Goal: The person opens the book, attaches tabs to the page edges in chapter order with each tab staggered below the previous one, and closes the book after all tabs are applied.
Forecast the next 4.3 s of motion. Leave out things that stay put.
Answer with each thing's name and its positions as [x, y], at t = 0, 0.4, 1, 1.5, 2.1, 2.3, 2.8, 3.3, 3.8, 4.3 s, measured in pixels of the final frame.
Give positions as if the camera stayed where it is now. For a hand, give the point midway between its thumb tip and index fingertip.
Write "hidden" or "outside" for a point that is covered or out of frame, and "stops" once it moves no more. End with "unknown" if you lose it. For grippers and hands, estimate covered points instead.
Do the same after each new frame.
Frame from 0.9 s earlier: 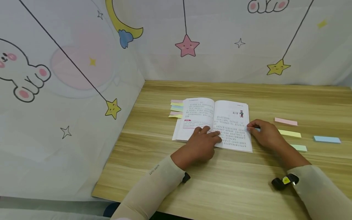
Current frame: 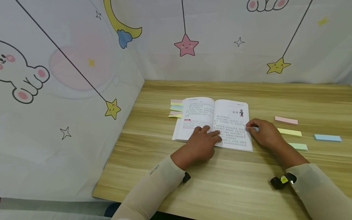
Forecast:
green-covered paperback book: [213, 124] [213, 124] [213, 124] [213, 124] [216, 123] [216, 123] [222, 120] [224, 122] [227, 121] [224, 124]
left hand: [212, 142] [213, 142] [213, 141] [192, 130] [199, 127] [210, 128] [228, 143] [200, 119] [218, 138] unknown
right hand: [242, 127] [243, 135] [241, 140] [241, 139] [240, 138] [240, 139] [240, 138] [248, 138] [245, 141] unknown

